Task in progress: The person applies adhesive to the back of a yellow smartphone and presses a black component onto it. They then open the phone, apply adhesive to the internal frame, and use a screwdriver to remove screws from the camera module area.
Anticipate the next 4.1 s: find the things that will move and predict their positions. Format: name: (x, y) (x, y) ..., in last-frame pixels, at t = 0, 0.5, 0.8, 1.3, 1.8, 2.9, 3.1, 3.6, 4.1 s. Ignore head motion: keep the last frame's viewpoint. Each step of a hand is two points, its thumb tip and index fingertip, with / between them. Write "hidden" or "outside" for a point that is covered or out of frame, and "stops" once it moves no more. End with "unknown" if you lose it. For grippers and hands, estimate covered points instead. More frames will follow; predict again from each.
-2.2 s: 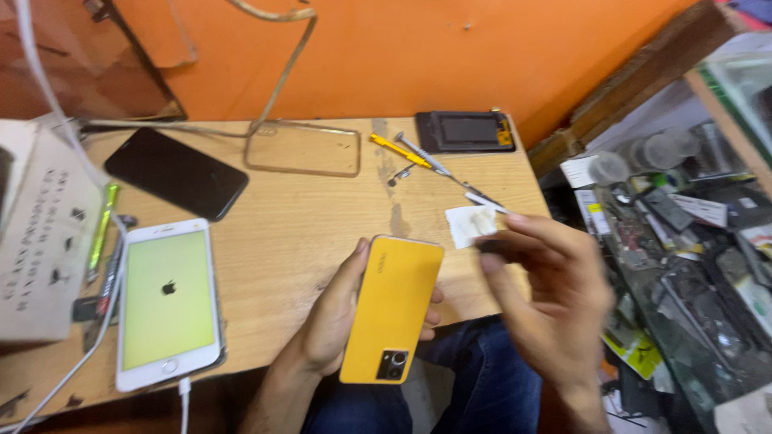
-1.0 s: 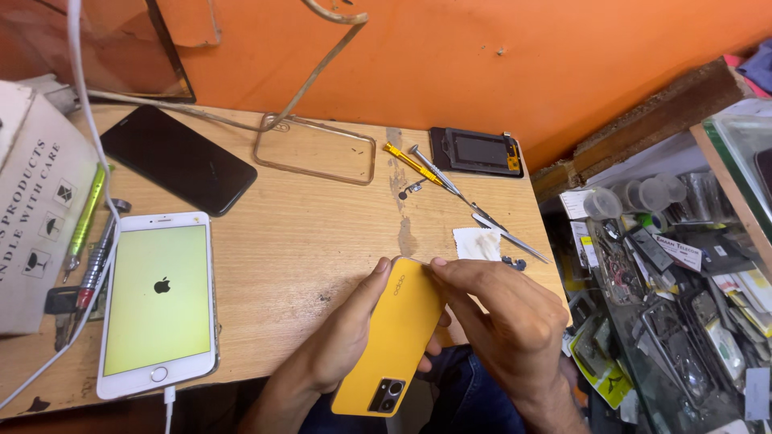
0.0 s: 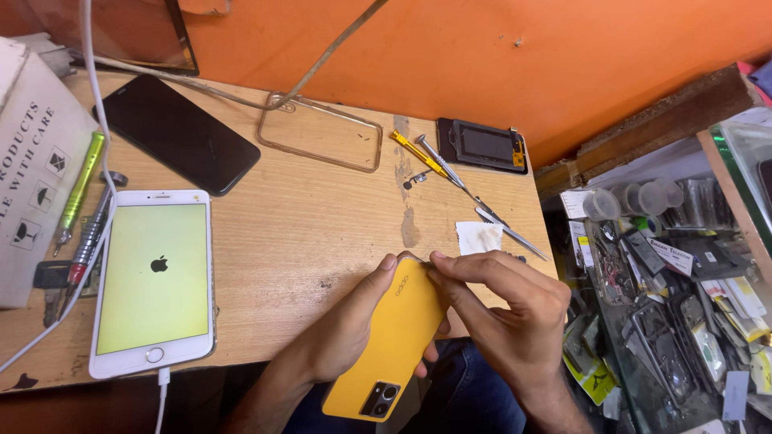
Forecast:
yellow Oppo smartphone: (388, 338) (389, 339) (388, 340) (388, 340) (386, 336) (71, 345) (233, 293) (355, 316) (352, 323)
thin dark pry blade: (427, 264) (420, 262) (416, 261) (410, 258) (413, 250) (245, 198) (214, 188) (369, 218) (368, 223)
needle-tip squeeze bottle: hidden hidden hidden hidden hidden hidden hidden (536, 338) (433, 259)
left hand: (385, 255)/(443, 303) (388, 256)/(439, 316) (387, 257)/(439, 313) (387, 257)/(438, 319) (378, 250)/(438, 283) outside/(42, 223) (165, 206)/(263, 214) (330, 230)/(398, 257) (327, 235)/(396, 261)
right hand: (440, 277)/(442, 259) (438, 275)/(436, 259) (430, 273)/(432, 256) (424, 271)/(425, 253) (433, 268)/(442, 221) (549, 259)/(606, 270) (642, 300)/(682, 313) (527, 347)/(559, 318) (433, 271)/(434, 244)

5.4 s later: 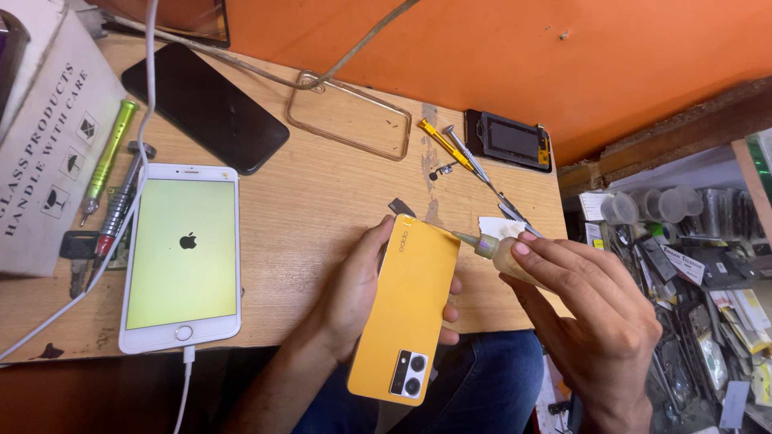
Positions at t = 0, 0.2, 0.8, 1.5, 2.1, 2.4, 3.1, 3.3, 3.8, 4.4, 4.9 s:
yellow Oppo smartphone: (404, 310) (405, 310) (404, 310) (391, 302) (365, 293) (363, 298) (386, 314) (383, 314) (385, 315) (388, 325) (385, 327)
thin dark pry blade: (401, 209) (401, 209) (401, 209) (401, 209) (401, 209) (414, 219) (445, 245) (435, 240) (430, 239) (433, 250) (428, 250)
needle-tip squeeze bottle: (516, 259) (525, 264) (543, 280) (590, 216) (560, 193) stops
left hand: (384, 220)/(451, 254) (386, 219)/(453, 251) (386, 219)/(452, 252) (359, 215)/(430, 234) (328, 204)/(413, 222) (324, 209)/(416, 226) (379, 229)/(437, 267) (376, 230)/(437, 269) (377, 232)/(438, 269) (386, 238)/(433, 303) (382, 238)/(435, 295)
right hand: (512, 273)/(521, 248) (519, 277)/(530, 251) (534, 295)/(550, 268) (567, 226)/(598, 205) (498, 220)/(507, 210) (412, 289)/(413, 247) (460, 259)/(464, 237) (445, 251)/(450, 229) (442, 251)/(447, 229) (444, 261)/(453, 246) (438, 261)/(448, 244)

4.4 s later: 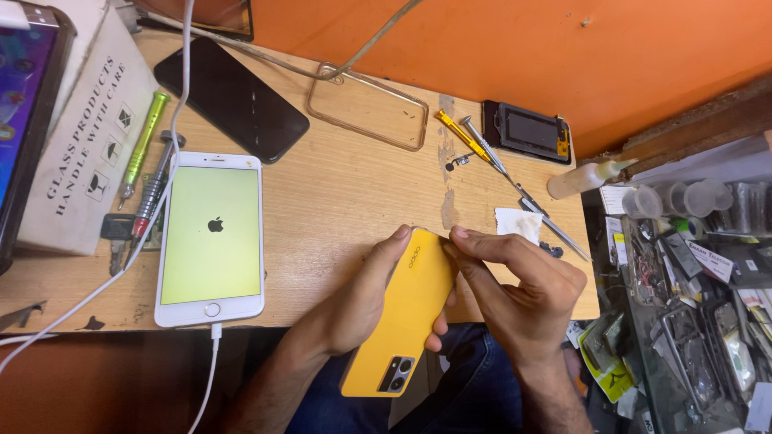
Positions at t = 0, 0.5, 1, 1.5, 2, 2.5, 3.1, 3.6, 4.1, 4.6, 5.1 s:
yellow Oppo smartphone: (401, 312) (397, 314) (398, 309) (395, 314) (397, 322) (397, 327) (397, 328) (401, 328) (402, 325) stops
thin dark pry blade: (445, 239) (440, 239) (443, 236) (438, 239) (439, 245) (440, 250) (439, 249) (440, 249) (443, 248) (460, 253) (463, 258)
left hand: (398, 227)/(446, 291) (394, 226)/(447, 284) (392, 224)/(449, 272) (386, 225)/(444, 276) (385, 233)/(444, 276) (386, 235)/(444, 286) (387, 238)/(443, 283) (396, 238)/(445, 299) (396, 239)/(447, 290) (397, 234)/(447, 279) (400, 237)/(455, 289)
right hand: (457, 249)/(465, 234) (451, 250)/(460, 232) (454, 250)/(457, 231) (451, 248)/(453, 230) (450, 253)/(456, 230) (451, 261)/(453, 246) (447, 260)/(448, 241) (451, 259)/(449, 242) (454, 260)/(452, 242) (468, 263)/(467, 246) (475, 269)/(466, 250)

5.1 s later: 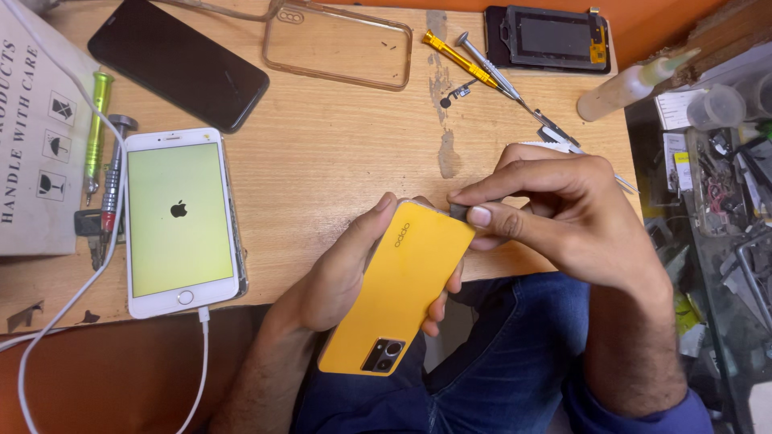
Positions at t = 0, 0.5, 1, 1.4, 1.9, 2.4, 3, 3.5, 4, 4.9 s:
yellow Oppo smartphone: (397, 288) (395, 289) (392, 290) (391, 291) (456, 252) (463, 180) (477, 187) (465, 181) (455, 170) (474, 194)
thin dark pry blade: (458, 211) (462, 220) (459, 218) (465, 220) (536, 202) (523, 175) hidden hidden hidden hidden
left hand: (382, 193)/(455, 247) (383, 194)/(455, 244) (376, 192)/(456, 240) (370, 193)/(449, 245) (438, 274)/(484, 221) (498, 208)/(463, 135) (476, 226)/(526, 186) (491, 239)/(526, 179) (509, 224)/(522, 185) (519, 239)/(494, 219)
right hand: (478, 221)/(465, 199) (479, 228)/(465, 210) (477, 224)/(468, 208) (480, 230)/(469, 213) (545, 213)/(554, 188) (536, 183)/(549, 171) (521, 203)/(533, 190) (511, 205)/(530, 200) (496, 206)/(513, 196) (486, 218)/(504, 207)

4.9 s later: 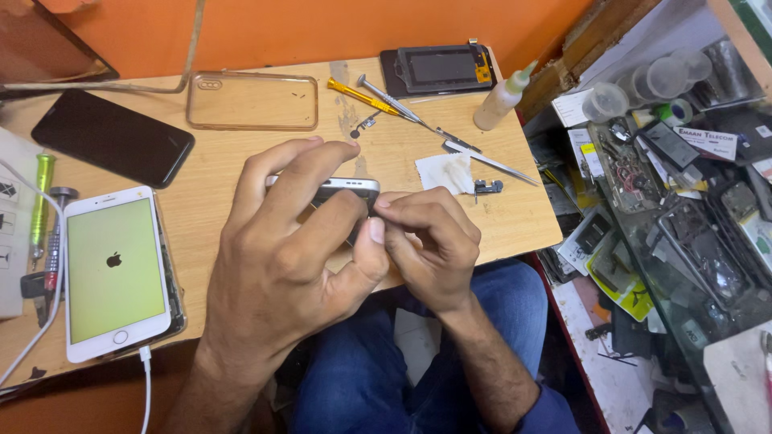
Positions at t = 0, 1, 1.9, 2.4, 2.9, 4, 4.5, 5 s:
yellow Oppo smartphone: (328, 197) (337, 199) (338, 200) (337, 199) (340, 202) (310, 210) (315, 211) (324, 206)
thin dark pry blade: hidden hidden (375, 220) (375, 223) (369, 225) hidden (395, 153) (395, 153)
left hand: (374, 226)/(351, 214) (361, 233)/(347, 222) (366, 238)/(344, 227) (366, 232)/(346, 219) (371, 236)/(346, 219) (232, 198)/(276, 204) (325, 233)/(298, 221) (339, 220)/(324, 206)
right hand: (380, 220)/(385, 207) (382, 227)/(380, 212) (386, 230)/(395, 217) (389, 232)/(389, 219) (383, 236)/(384, 223) (386, 150)/(380, 129) (350, 223)/(349, 188) (419, 186)/(435, 136)

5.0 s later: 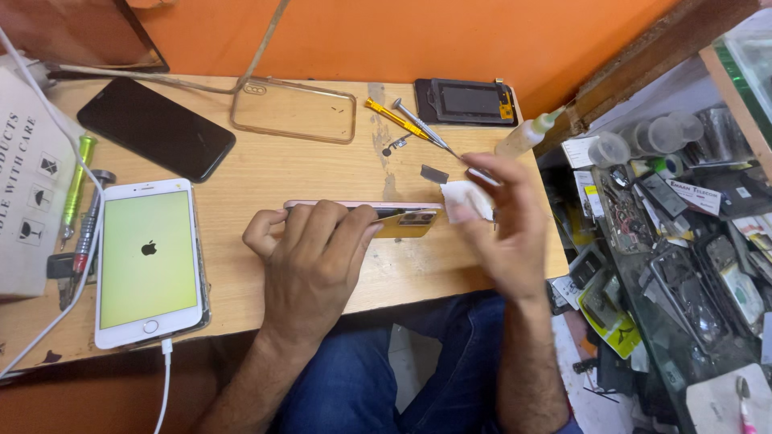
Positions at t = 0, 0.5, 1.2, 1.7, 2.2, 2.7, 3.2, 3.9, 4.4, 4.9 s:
needle-tip squeeze bottle: (521, 139) (524, 137) (515, 207) (506, 204) (509, 206) (517, 209) (528, 210) (527, 213) (527, 215) (523, 219)
left hand: (380, 232)/(369, 218) (380, 235)/(365, 225) (378, 235)/(364, 224) (376, 236)/(362, 224) (375, 235)/(362, 226) (376, 236)/(363, 227) (377, 238)/(364, 231) (376, 241)/(363, 234) (375, 242)/(361, 239) (376, 251)/(364, 247)
right hand: (458, 208)/(479, 164) (499, 140)/(529, 121) (528, 205)/(517, 180) (526, 195)/(505, 177) (528, 199)/(507, 183) (539, 200)/(518, 182) (545, 204)/(527, 189) (545, 207)/(528, 196) (545, 208)/(528, 193) (537, 213)/(520, 196)

